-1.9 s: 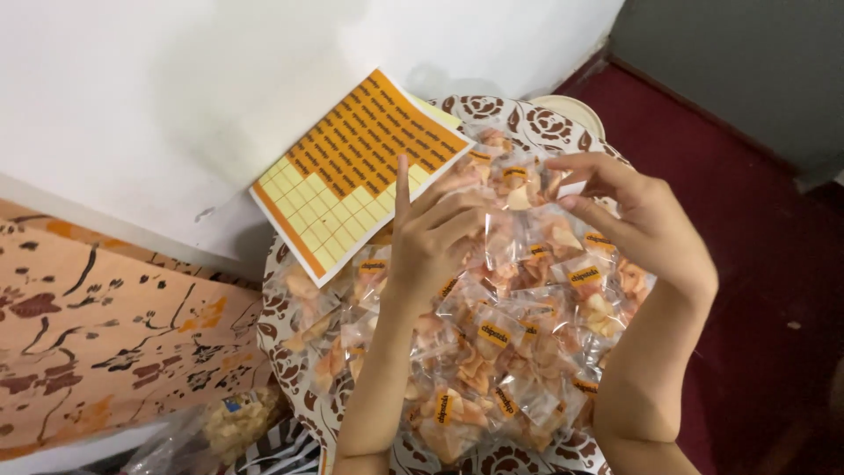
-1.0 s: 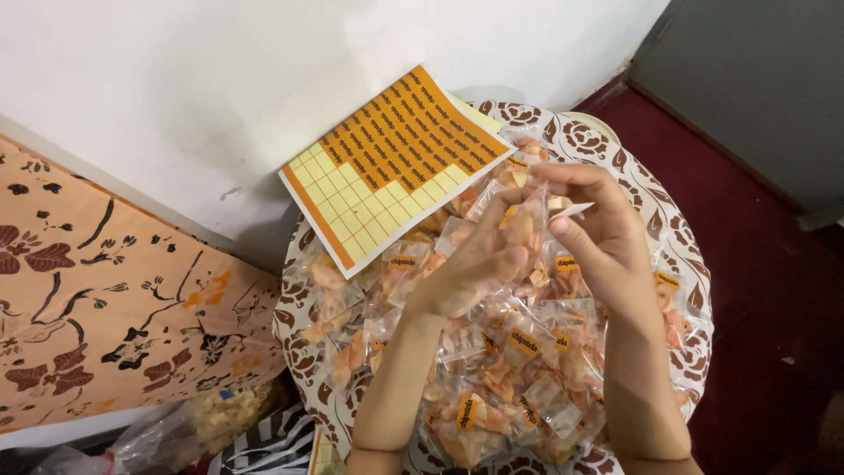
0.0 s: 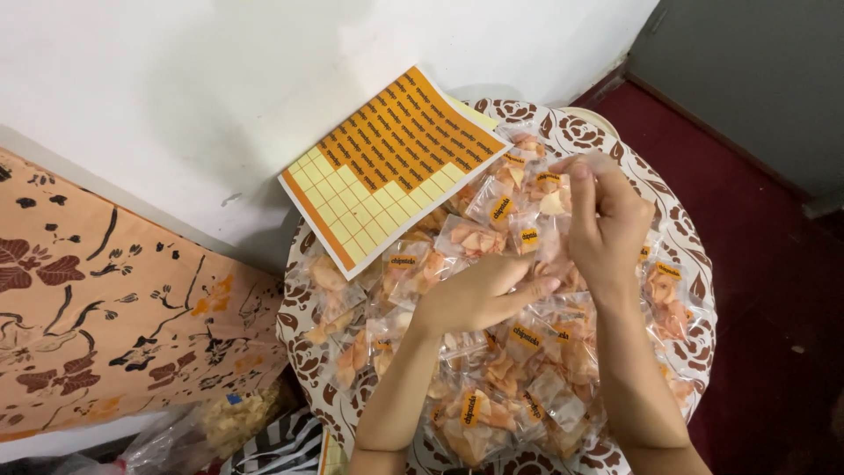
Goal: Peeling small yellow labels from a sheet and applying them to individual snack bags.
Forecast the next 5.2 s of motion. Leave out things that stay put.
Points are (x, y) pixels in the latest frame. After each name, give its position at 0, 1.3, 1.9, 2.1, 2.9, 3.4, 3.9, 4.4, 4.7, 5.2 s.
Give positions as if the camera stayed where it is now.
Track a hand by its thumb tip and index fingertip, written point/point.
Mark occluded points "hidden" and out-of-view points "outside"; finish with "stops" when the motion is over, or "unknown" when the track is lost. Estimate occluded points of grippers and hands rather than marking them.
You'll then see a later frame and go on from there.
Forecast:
clear snack bag of chips: (547, 251) (525, 199) (523, 200) (523, 199) (517, 204) (513, 204) (516, 208) (511, 205) (511, 204) (518, 201)
small yellow chipstela label: hidden (561, 205) (550, 260) (549, 236) (574, 233) (575, 227) (571, 213) (547, 223) (555, 225) (548, 237)
left hand: (555, 281)/(540, 293) (509, 225)/(520, 229) (509, 223)/(496, 251) (509, 225)/(527, 227) (516, 230)/(520, 202) (512, 236)/(518, 206) (511, 233)/(514, 186) (514, 237)/(512, 190) (513, 233)/(509, 185) (522, 242)/(510, 190)
right hand: (582, 164)/(559, 173) (546, 193)/(551, 190) (565, 228)/(560, 244) (567, 220)/(560, 228) (559, 244)/(573, 209) (564, 241)/(601, 175) (559, 229)/(606, 177) (537, 233)/(576, 187) (545, 239)/(593, 201) (543, 240)/(561, 213)

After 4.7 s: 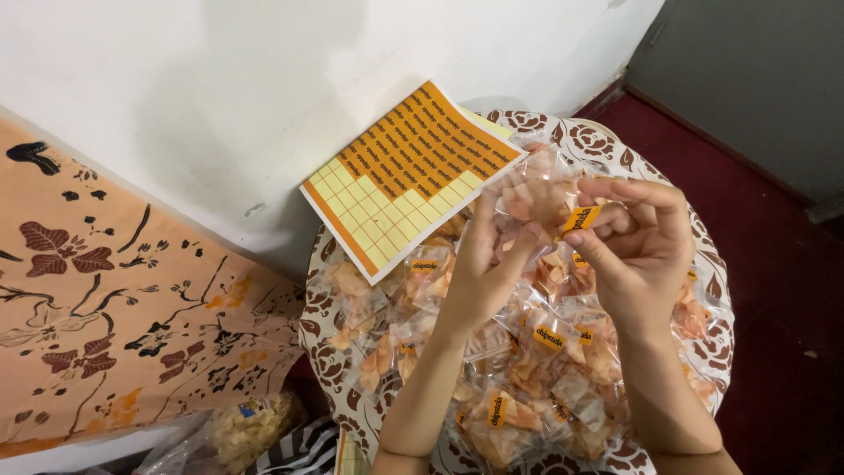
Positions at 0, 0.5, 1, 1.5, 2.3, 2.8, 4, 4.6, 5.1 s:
clear snack bag of chips: (537, 201) (542, 198) (539, 193) (525, 195) (517, 188) (515, 189) (510, 189) (503, 187) (497, 187)
small yellow chipstela label: (580, 219) (574, 231) (554, 213) (541, 208) (530, 201) (529, 201) (519, 195) (515, 199) (508, 194)
left hand: (539, 228)/(534, 183) (547, 237)/(533, 188) (550, 240)/(525, 179) (547, 229)/(524, 174) (536, 221)/(494, 161) (526, 214)/(488, 160) (515, 208)/(496, 164) (491, 202)/(503, 166) (475, 202)/(452, 176)
right hand: (570, 234)/(617, 195) (568, 234)/(587, 208) (559, 220)/(585, 191) (566, 218)/(577, 187) (555, 220)/(555, 187) (556, 221)/(553, 189) (574, 209)/(569, 187) (539, 227)/(525, 190) (548, 219)/(536, 179)

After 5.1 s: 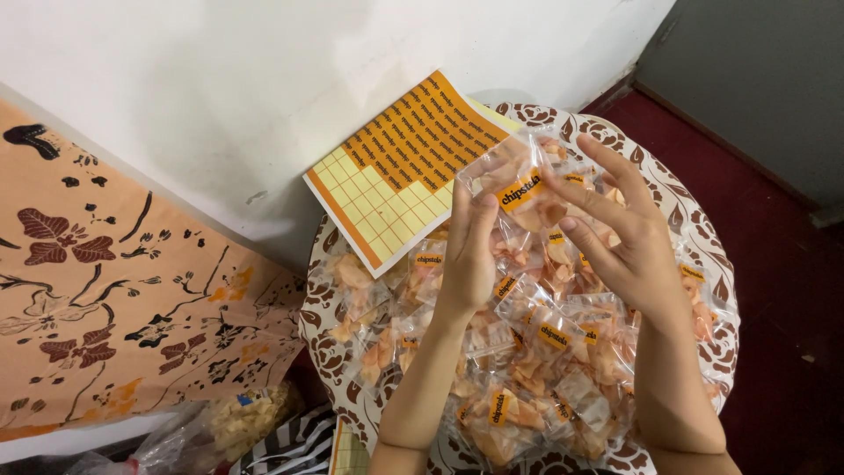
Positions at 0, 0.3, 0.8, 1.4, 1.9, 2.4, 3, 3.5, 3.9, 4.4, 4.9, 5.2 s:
clear snack bag of chips: (509, 182) (514, 183) (520, 185) (554, 205) (550, 200) (553, 201) (550, 206) (549, 210) (551, 222) (561, 222) stops
small yellow chipstela label: (521, 190) (524, 195) (530, 197) (557, 219) (555, 214) (562, 213) (557, 219) (547, 223) (557, 233) (556, 239) (558, 236) (564, 239)
left hand: (486, 197)/(462, 169) (524, 203)/(514, 154) (526, 205)/(520, 164) (541, 223)/(545, 188) (540, 216)/(541, 183) (549, 220)/(549, 187) (548, 223)/(546, 216) (540, 233)/(541, 196) (551, 240)/(544, 240) (539, 249)/(538, 188) (533, 263)/(534, 192) (543, 264)/(550, 195)
right hand: (562, 217)/(552, 175) (546, 236)/(541, 178) (555, 236)/(553, 178) (573, 217)/(599, 150) (552, 244)/(573, 147) (558, 228)/(576, 154) (560, 232)/(576, 158) (571, 216)/(573, 164) (551, 248)/(571, 174) (574, 234)/(586, 174) (556, 249)/(581, 162) (579, 244)/(589, 165)

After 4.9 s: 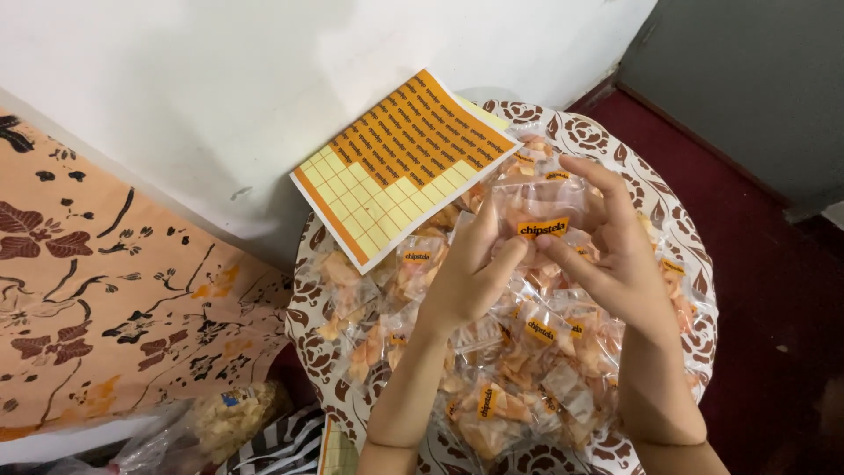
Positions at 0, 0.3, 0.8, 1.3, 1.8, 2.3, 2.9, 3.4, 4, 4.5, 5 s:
small yellow chipstela label: (542, 228) (548, 231) (542, 226) (534, 225) (532, 221) (534, 227) (540, 220) (525, 220) (538, 223) (538, 227) (538, 232)
left hand: (518, 256)/(518, 186) (527, 256)/(534, 189) (516, 243)/(517, 187) (520, 252)/(511, 180) (534, 247)/(513, 171) (532, 247)/(517, 173) (529, 251)/(517, 177) (529, 252)/(519, 180) (526, 252)/(520, 182) (521, 258)/(517, 187) (515, 259)/(514, 188)
right hand: (540, 241)/(563, 155) (562, 237)/(571, 159) (559, 232)/(558, 156) (543, 246)/(558, 150) (543, 236)/(558, 154) (558, 225)/(559, 163) (537, 224)/(550, 165) (547, 217)/(548, 165) (529, 233)/(545, 157) (543, 227)/(547, 165) (561, 221)/(555, 164)

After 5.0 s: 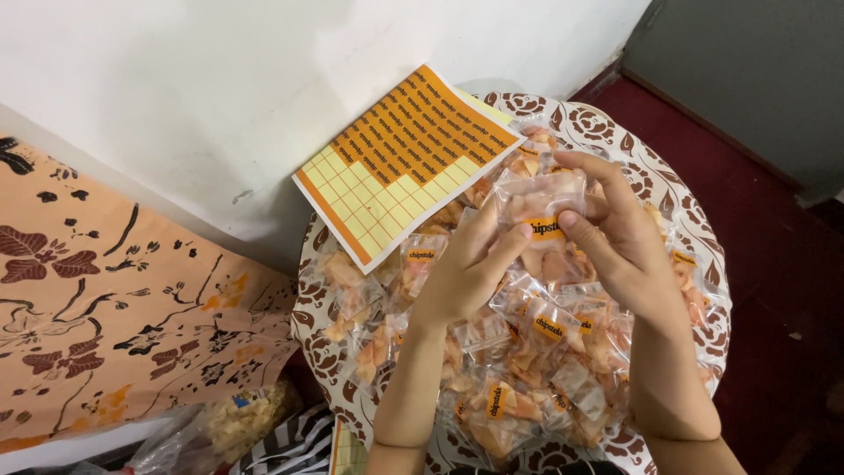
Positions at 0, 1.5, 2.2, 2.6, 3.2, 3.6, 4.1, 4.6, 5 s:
left hand: (520, 257)/(518, 183) (542, 225)/(544, 188) (534, 219)/(540, 206) (522, 220)/(535, 178) (525, 231)/(530, 176) (522, 239)/(522, 226) (536, 229)/(544, 190) (510, 211)/(538, 178) (552, 240)/(564, 192)
right hand: (568, 217)/(560, 158) (542, 231)/(556, 160) (541, 227)/(555, 171) (543, 227)/(556, 166) (553, 216)/(556, 168) (549, 231)/(552, 164) (543, 227)/(563, 180) (566, 224)/(557, 165) (557, 246)/(566, 168)

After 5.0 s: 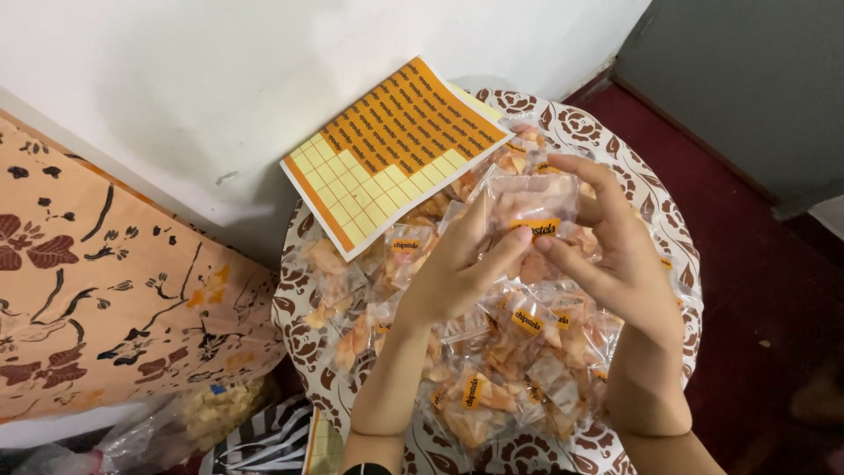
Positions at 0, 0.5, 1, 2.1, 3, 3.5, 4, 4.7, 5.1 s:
clear snack bag of chips: (531, 214) (549, 258) (570, 303) (566, 302) (573, 328) (568, 316) (575, 311) (601, 300) (590, 295)
small yellow chipstela label: (535, 228) (548, 276) (564, 318) (566, 320) (578, 346) (570, 337) (573, 330) (597, 313) (590, 310)
left hand: (532, 231)/(547, 184) (546, 283)/(553, 222) (570, 342)/(590, 281) (563, 331)/(568, 253) (568, 377)/(574, 285) (545, 345)/(565, 273) (578, 351)/(583, 273) (587, 321)/(595, 257) (567, 314)/(606, 276)
right hand: (538, 238)/(549, 161) (564, 290)/(580, 213) (585, 329)/(599, 258) (569, 333)/(567, 254) (572, 342)/(615, 245) (601, 325)/(613, 247) (591, 317)/(620, 228) (602, 317)/(613, 226) (601, 312)/(603, 233)

